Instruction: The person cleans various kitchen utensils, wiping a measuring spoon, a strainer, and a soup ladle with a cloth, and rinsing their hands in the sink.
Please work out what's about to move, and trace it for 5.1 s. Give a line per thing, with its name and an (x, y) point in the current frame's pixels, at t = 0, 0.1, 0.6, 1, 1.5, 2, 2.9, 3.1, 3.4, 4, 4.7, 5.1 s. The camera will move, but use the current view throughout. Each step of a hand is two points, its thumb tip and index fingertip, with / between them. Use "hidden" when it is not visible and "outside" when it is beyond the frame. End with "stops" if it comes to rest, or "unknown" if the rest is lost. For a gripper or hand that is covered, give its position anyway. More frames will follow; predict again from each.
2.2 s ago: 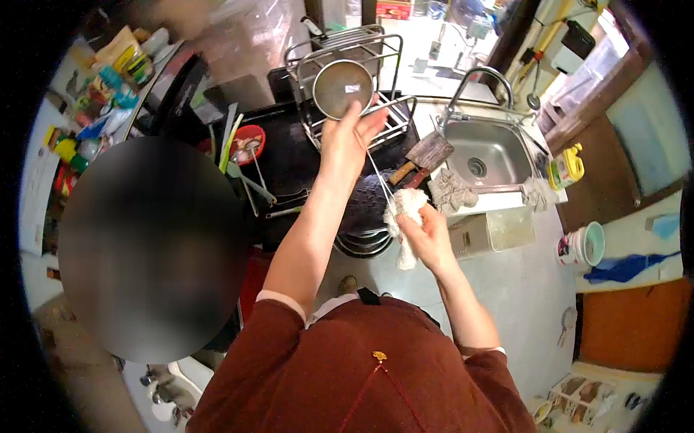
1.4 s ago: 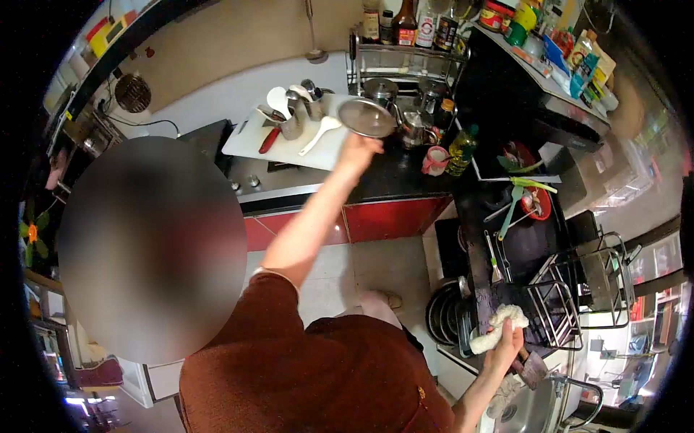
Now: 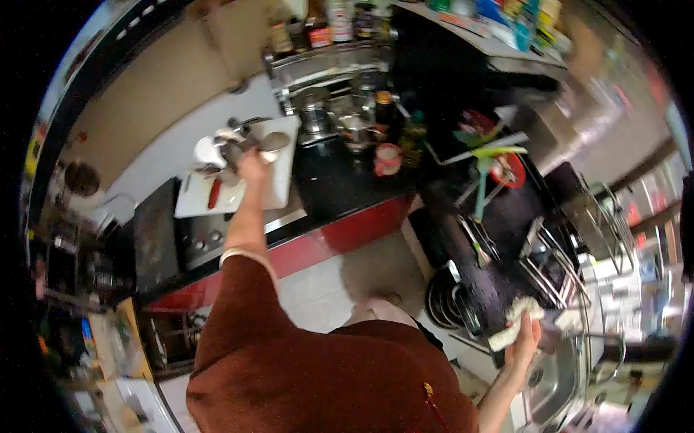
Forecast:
white cloth: (516, 320) (524, 324) (555, 345) (560, 343) (550, 338) (561, 328) (601, 312) (588, 333) (584, 345) (565, 354) (616, 333) (598, 351)
large steel soup ladle: (497, 185) (497, 185) (497, 185) (497, 185) (500, 187) (537, 173) (579, 295) (576, 324) (579, 328) (567, 336) (577, 340) (582, 346)
left hand: (255, 157)/(255, 147) (259, 153)/(256, 143) (413, 162)/(420, 155) (490, 194)/(490, 187) (488, 195)/(489, 195) (530, 183)/(533, 182) (573, 294)/(579, 292) (567, 308)/(573, 306) (561, 320)/(560, 320) (552, 327)/(549, 326) (575, 336)/(572, 345) (569, 347)/(565, 355)
right hand: (527, 314)/(527, 306) (547, 325)/(543, 313) (572, 368)/(573, 347) (579, 384)/(583, 350) (568, 377)/(574, 348) (573, 366)/(580, 342) (593, 323)/(605, 319) (597, 342)/(595, 333) (592, 364)/(596, 351) (586, 360)/(583, 350) (603, 353)/(617, 343) (593, 363)/(604, 358)

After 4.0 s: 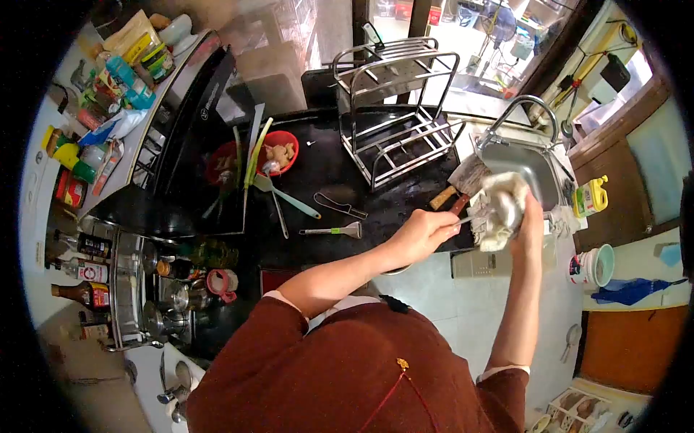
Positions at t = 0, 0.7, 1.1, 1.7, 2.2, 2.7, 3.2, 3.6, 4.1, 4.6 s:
white cloth: (498, 211) (521, 155) (523, 175) (535, 172) (546, 169) (513, 197) (488, 205) (477, 221) (522, 229) (478, 224)
large steel soup ladle: (477, 215) (491, 218) (503, 212) (517, 196) (513, 195) (499, 212) (524, 161) (520, 165) (513, 160) (543, 166)
left hand: (455, 228)/(452, 229) (483, 214)/(491, 228) (490, 227)/(495, 241) (502, 213)/(510, 232) (458, 238)/(475, 237) (454, 226)/(463, 218) (546, 111)/(548, 113) (544, 104)/(542, 134) (536, 81)/(541, 114) (567, 134)/(557, 163)
right hand: (522, 189)/(508, 183) (530, 184)/(535, 162) (532, 187)/(538, 172) (533, 161)/(529, 153) (540, 174)/(547, 164) (529, 202)/(531, 198) (490, 204)/(492, 199) (485, 209)/(482, 195) (561, 223)/(532, 192) (482, 219)/(487, 184)

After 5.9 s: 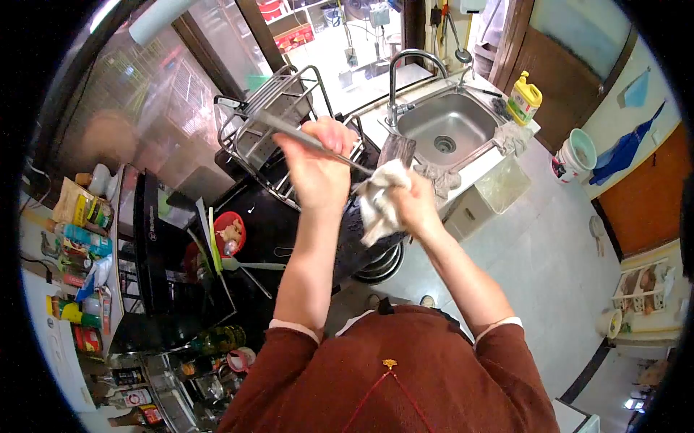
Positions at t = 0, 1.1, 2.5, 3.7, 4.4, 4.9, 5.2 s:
white cloth: (382, 198) (411, 181) (389, 172) (424, 197) (410, 151) (442, 148) (427, 159)
large steel soup ladle: (336, 155) (374, 134) (405, 141) (341, 151) (383, 172) (375, 158) (389, 175)
left hand: (268, 135)/(322, 144) (370, 207)/(368, 198) (383, 197)/(393, 201) (336, 138)/(351, 142) (394, 182)/(395, 193) (383, 176)/(388, 176) (387, 182)/(391, 167)
right hand: (396, 185)/(386, 173) (426, 152)/(416, 149) (394, 168)/(385, 161) (435, 193)/(421, 183) (418, 138)/(400, 133) (470, 128)/(449, 116) (424, 147)/(427, 128)

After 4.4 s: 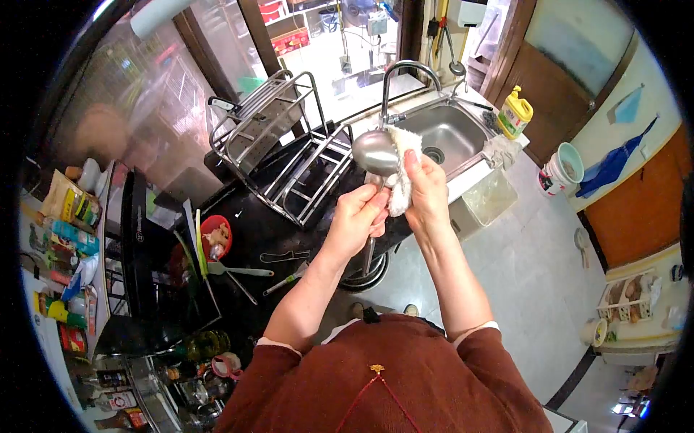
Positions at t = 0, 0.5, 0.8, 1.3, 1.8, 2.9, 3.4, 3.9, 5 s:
white cloth: (403, 165) (433, 162) (419, 173) (420, 168) (398, 152) (301, 303) (318, 275) (300, 274) (361, 206)
large steel soup ladle: (375, 184) (368, 170) (381, 187) (388, 183) (348, 193) (309, 345) outside outside outside
left hand: (385, 194)/(386, 206) (375, 189)/(380, 188) (378, 194)/(383, 180) (370, 204)/(380, 186) (317, 255)/(329, 233) (330, 345)/(311, 346) outside outside (238, 346)/(232, 343)
right hand: (412, 153)/(394, 147) (463, 144)/(442, 130) (416, 161)/(420, 142) (413, 171)/(418, 153) (389, 156)/(392, 140) (289, 290)/(278, 291) (307, 272)/(294, 267) (289, 271)/(279, 265) (367, 172)/(343, 176)

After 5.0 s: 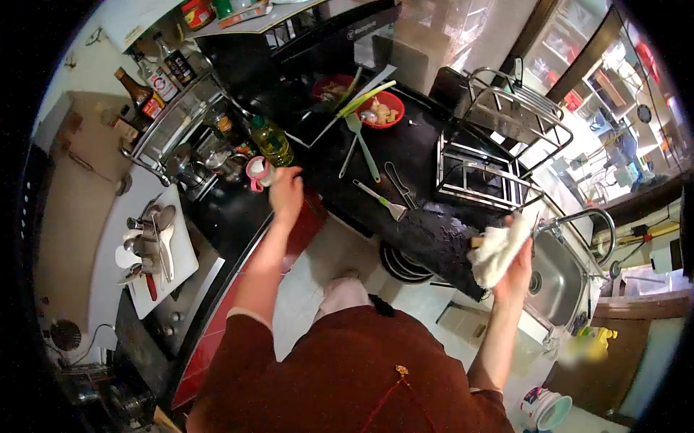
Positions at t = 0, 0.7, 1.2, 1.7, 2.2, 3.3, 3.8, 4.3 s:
white cloth: (502, 248) (466, 265) (459, 262) (459, 272) (462, 279) (504, 222) (542, 236) (514, 231)
green silicone spatula: (363, 146) (362, 147) (376, 146) (395, 166) stops
small steel ladle: (352, 148) (352, 148) (352, 148) (352, 148) (360, 134) (472, 224) (493, 238) (510, 220)
left hand: (297, 179)/(297, 171) (372, 159)/(362, 154) (377, 158)/(373, 150) (373, 156)/(370, 147) (357, 152)/(359, 135) (433, 224)/(462, 221) (448, 242)/(475, 232) (464, 236)/(481, 230)
right hand: (534, 241)/(521, 219) (504, 256)/(491, 236) (486, 260)/(481, 243) (489, 269)/(483, 254) (492, 278)/(486, 264) (507, 240)/(517, 212) (541, 238)/(548, 233) (518, 223)/(509, 216)

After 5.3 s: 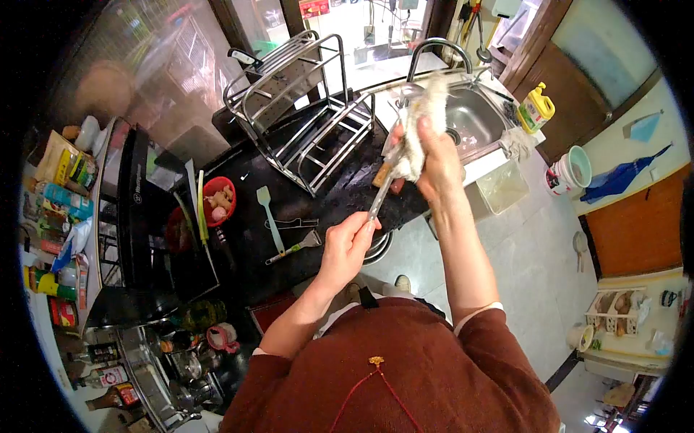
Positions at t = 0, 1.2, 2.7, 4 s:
white cloth: (419, 130) (378, 161) (330, 175) (359, 135)
small steel ladle: (390, 173) (380, 167) (331, 192) (313, 193)
left hand: (371, 225)/(375, 228) (332, 173)/(342, 173) (349, 199)/(348, 197) (314, 203)/(311, 194)
right hand: (425, 120)/(402, 119) (378, 165)/(367, 167) (342, 173)/(338, 151) (365, 116)/(345, 122)

